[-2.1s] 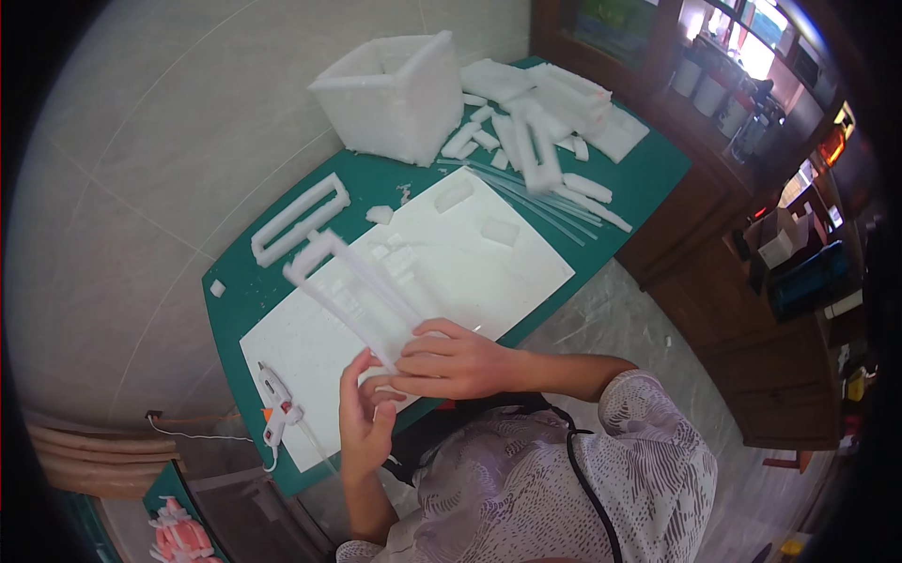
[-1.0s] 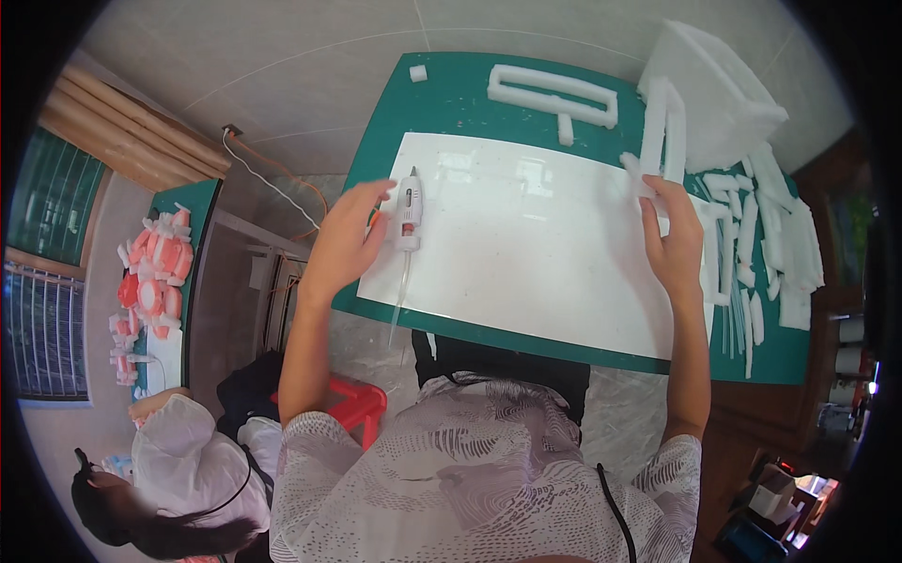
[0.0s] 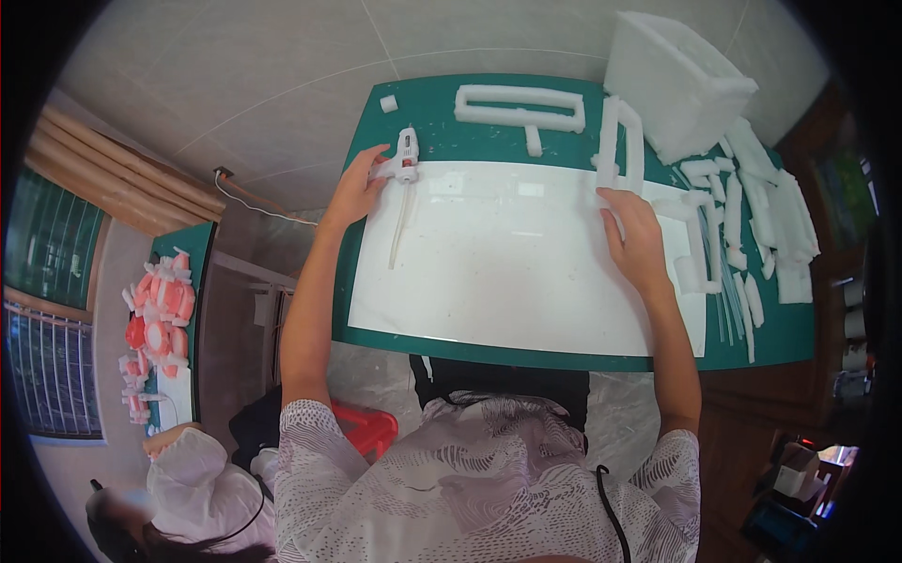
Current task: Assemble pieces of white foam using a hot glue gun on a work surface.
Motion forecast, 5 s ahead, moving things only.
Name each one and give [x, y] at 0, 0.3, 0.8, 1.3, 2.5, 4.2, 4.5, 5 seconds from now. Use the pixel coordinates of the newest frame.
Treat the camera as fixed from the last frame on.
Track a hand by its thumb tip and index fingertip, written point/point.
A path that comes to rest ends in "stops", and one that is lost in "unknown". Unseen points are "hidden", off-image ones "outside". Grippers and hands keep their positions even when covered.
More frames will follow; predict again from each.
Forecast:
white foam frame: [620, 148] [622, 149] [614, 144] [616, 149] [536, 36] [554, 95] [546, 101] [469, 37]
left hand: [382, 180]/[388, 147] [384, 179]/[390, 148] [379, 170]/[384, 139] [188, 173]/[198, 122] [480, 51]/[469, 35] [558, 101]/[567, 71] [552, 96]/[558, 70] [473, 16]/[447, 5]
right hand: [608, 212]/[602, 194] [610, 212]/[604, 195] [606, 210]/[598, 193] [614, 213]/[608, 196] [556, 98]/[547, 78] [571, 80]/[573, 75] [610, 75]/[617, 70] [569, 116]/[551, 69]

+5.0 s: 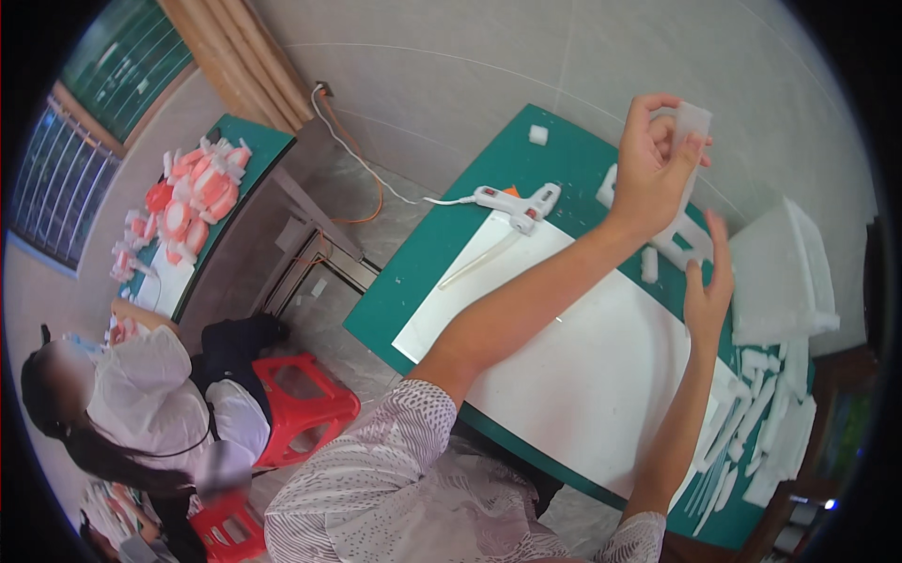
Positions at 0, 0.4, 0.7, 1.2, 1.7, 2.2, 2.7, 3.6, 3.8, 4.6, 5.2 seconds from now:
white foam frame: [688, 158] [683, 181] [718, 173] [669, 131] [680, 124] [703, 165] [573, 59] [646, 231] [637, 231] [620, 243] [606, 252]
white foam frame: [674, 236] [674, 236] [674, 236] [674, 236] [674, 236] [674, 236] [674, 236] [674, 236] [674, 236] [681, 200] [647, 255]
left hand: [707, 146]/[685, 108] [685, 120]/[660, 99] [722, 196]/[708, 158] [649, 111]/[665, 102] [687, 138]/[684, 112] [727, 203]/[697, 147] [595, 89]/[605, 83] [603, 215]/[628, 208] [606, 211]/[628, 203] [697, 250]/[728, 212] [630, 82]/[613, 49]
right hand: [698, 267]/[712, 217] [678, 263]/[685, 238] [699, 251]/[699, 238] [723, 250]/[718, 235] [723, 261]/[737, 238] [715, 261]/[723, 258] [763, 283]/[773, 280] [728, 280]/[741, 257] [703, 281]/[714, 253] [715, 259]/[727, 239] [785, 271]/[770, 250]

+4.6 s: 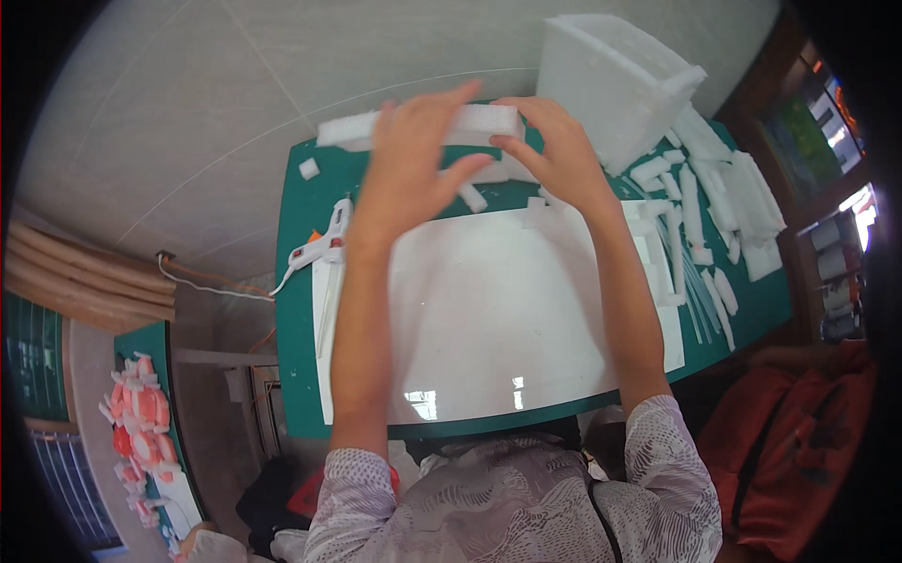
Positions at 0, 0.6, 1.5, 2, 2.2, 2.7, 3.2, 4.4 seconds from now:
white foam frame: [455, 184] [457, 208] stops
white foam frame: [420, 128] [413, 210] [371, 138] [391, 145] [379, 131] [442, 121] [478, 164] [493, 169]
left hand: [475, 150]/[472, 93] [281, 96]/[261, 80] [369, 101]/[284, 71] [328, 100]/[321, 91] [305, 108]/[308, 103] [376, 80]/[371, 83] [437, 167]/[444, 120] [470, 208]/[484, 168]
right hand: [509, 139]/[507, 111] [584, 84]/[558, 80] [631, 93]/[619, 83] [479, 148]/[471, 113] [519, 134]/[508, 107] [530, 112]/[534, 81] [529, 137]/[534, 124] [652, 230]/[660, 210]

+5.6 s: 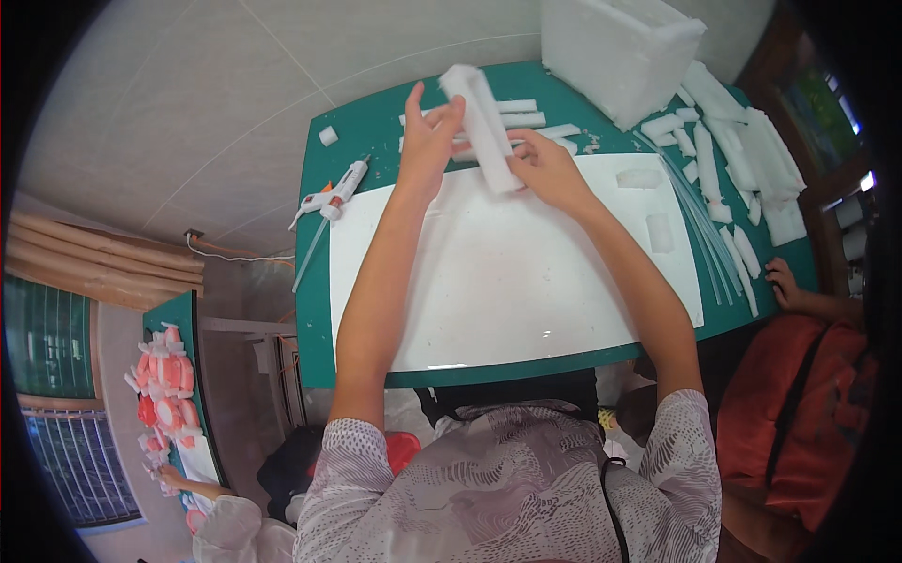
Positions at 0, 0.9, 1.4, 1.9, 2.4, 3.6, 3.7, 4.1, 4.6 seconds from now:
thin white foam frame: [481, 129] [477, 56] [485, 61] [515, 60] [469, 60] [438, 59] [434, 59] [467, 75] [455, 101]
left hand: [467, 103]/[432, 89] [468, 108]/[437, 75] [472, 108]/[443, 75] [498, 119]/[477, 77] [429, 111]/[407, 79] [417, 104]/[381, 48] [412, 104]/[376, 49] [437, 119]/[408, 53] [463, 102]/[444, 49]
right hand: [507, 164]/[507, 133] [476, 108]/[474, 98] [489, 123]/[478, 106] [518, 129]/[502, 110] [526, 113]/[522, 97] [526, 88]/[513, 84] [525, 90]/[514, 86] [532, 77]/[521, 70] [484, 95]/[478, 66]

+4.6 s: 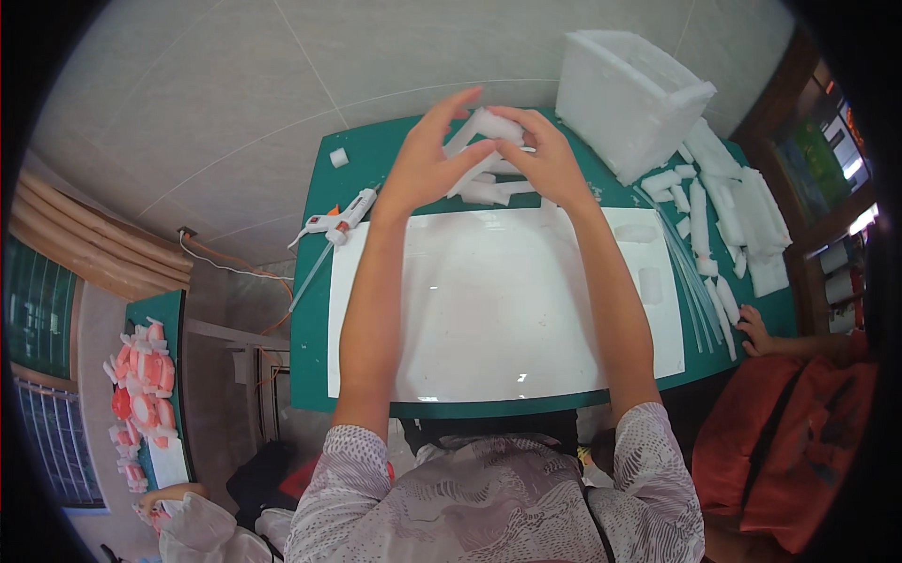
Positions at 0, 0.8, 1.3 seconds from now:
left hand: [481, 146]/[470, 91] [382, 103]/[372, 95] [410, 111]/[393, 104]
right hand: [500, 141]/[498, 111] [588, 110]/[596, 108] [515, 128]/[536, 121]

